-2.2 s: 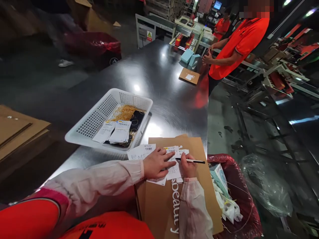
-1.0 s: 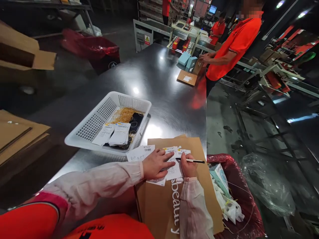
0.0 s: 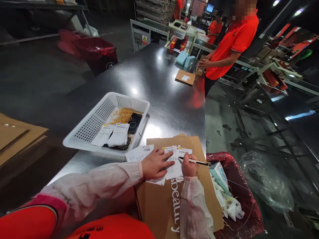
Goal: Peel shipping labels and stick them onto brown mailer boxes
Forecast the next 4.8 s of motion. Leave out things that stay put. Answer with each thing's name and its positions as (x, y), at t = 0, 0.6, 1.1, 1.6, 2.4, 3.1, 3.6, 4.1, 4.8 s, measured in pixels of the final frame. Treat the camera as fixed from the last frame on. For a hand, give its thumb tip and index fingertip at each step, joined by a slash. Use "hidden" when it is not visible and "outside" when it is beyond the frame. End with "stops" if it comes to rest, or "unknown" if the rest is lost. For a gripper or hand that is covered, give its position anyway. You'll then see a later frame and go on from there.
left hand: (167, 170)/(174, 163) (166, 170)/(174, 163) (167, 171)/(174, 164) (165, 173)/(170, 164) (168, 174)/(180, 166) stops
right hand: (186, 151)/(186, 162) (185, 150)/(186, 161) (185, 151)/(186, 161) (189, 152)/(191, 162) (187, 155)/(189, 166) (188, 156)/(190, 166) stops

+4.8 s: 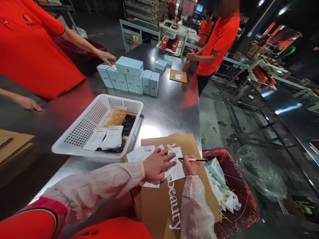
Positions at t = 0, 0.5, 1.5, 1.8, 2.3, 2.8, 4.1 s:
black and white pen: (193, 159) (197, 161) (194, 159) (195, 159) (199, 159) (192, 172) hidden
bunch of white paper slips: (157, 164) (157, 164) (157, 164) (157, 164) (157, 164) (157, 167) (112, 174)
left hand: (164, 173)/(176, 164) (164, 173)/(176, 164) (164, 173)/(176, 164) (163, 173)/(176, 164) (166, 174)/(168, 168) (169, 171)/(174, 170) (102, 176)/(108, 165)
right hand: (186, 152)/(188, 162) (189, 153)/(190, 163) (187, 152)/(189, 162) (188, 152)/(189, 162) (191, 152)/(193, 161) (191, 161)/(193, 157) unknown

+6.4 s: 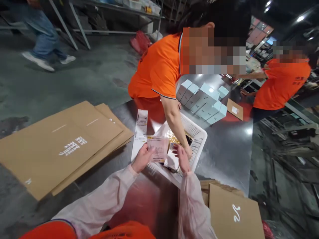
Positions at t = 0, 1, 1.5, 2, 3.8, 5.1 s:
bunch of white paper slips: (158, 149) (160, 179) (167, 160) (171, 156) stops
left hand: (158, 148)/(156, 146) (158, 181)/(164, 175) (173, 151)/(170, 152) unknown
right hand: (175, 148)/(172, 146) (180, 154)/(178, 153) (175, 152)/(175, 153) (173, 155)/(175, 156) (174, 173)/(172, 168) unknown

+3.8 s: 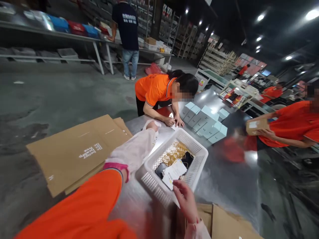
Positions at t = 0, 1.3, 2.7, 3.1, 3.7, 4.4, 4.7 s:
flat brown mailer box: (80, 151) (80, 151) (80, 151) (97, 151) (116, 222) stops
white shipping label: hidden hidden (101, 153) (96, 154) (111, 227) stops
white shipping label: hidden hidden hidden hidden (53, 201) (114, 154) (110, 153)

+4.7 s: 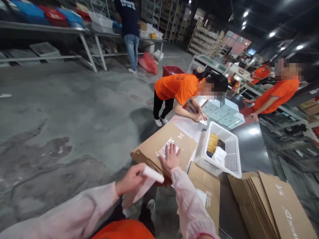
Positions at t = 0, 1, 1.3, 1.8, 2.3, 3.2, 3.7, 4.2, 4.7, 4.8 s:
strip of shipping labels: (145, 183) (158, 166) (162, 178) (146, 199) (151, 174) (159, 145) (158, 158) (155, 178) (136, 181) (127, 187)
flat brown mailer box: hidden (179, 155) (179, 155) (179, 155) (179, 155) (173, 156) (206, 202) (202, 197) stops
white shipping label: (168, 153) (203, 201) (203, 201) (203, 201) (203, 201) (203, 201) hidden hidden hidden hidden
white shipping label: hidden hidden hidden hidden (163, 157) (168, 155) (201, 200) (197, 199) stops
white shipping label: hidden hidden hidden hidden hidden hidden hidden (159, 172) (163, 155) (162, 155)
left hand: (149, 173)/(147, 177) (173, 145)/(167, 159) (150, 121)/(154, 126) (155, 183)/(152, 182) (154, 181)/(157, 176) (163, 143)/(163, 144) unknown
right hand: (160, 156)/(165, 146) (202, 201)/(198, 183) (164, 185)/(161, 178) (154, 181)/(155, 172) (170, 149)/(171, 149) (179, 173)/(185, 172) (192, 196)/(198, 187) (164, 167)/(164, 167) (170, 143)/(177, 141) (163, 145)/(171, 139)

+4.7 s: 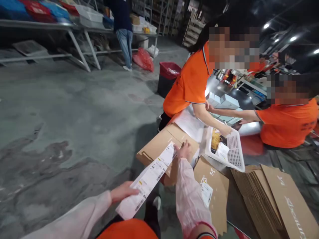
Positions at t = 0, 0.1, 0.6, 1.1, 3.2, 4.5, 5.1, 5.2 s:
strip of shipping labels: (146, 182) (138, 189) (146, 171) (177, 180) (173, 159) (139, 177) (172, 155) (175, 160)
flat brown mailer box: (167, 151) (167, 151) (177, 154) (211, 194) hidden hidden hidden hidden
flat brown mailer box: hidden hidden hidden (169, 151) (209, 183) (216, 194) (216, 194) hidden
flat brown mailer box: hidden hidden hidden hidden (170, 153) (170, 153) (198, 165) (204, 173)
white shipping label: (168, 154) (167, 155) (168, 155) (204, 197) hidden hidden hidden hidden
white shipping label: hidden hidden hidden hidden hidden (168, 152) (191, 166) (198, 173)
left hand: (141, 192)/(144, 191) (135, 195)/(138, 195) (165, 143)/(163, 146) (182, 183)/(183, 174) (176, 158)/(176, 157) (139, 173)/(139, 175) (173, 149)/(171, 153) (177, 154)/(175, 158)
right hand: (175, 143)/(181, 139) (168, 145)/(176, 138) (178, 169)/(183, 167) (201, 191)/(200, 189) (218, 190)/(223, 193) (153, 162)/(158, 149) (203, 182)/(207, 178) (212, 187)/(216, 184)

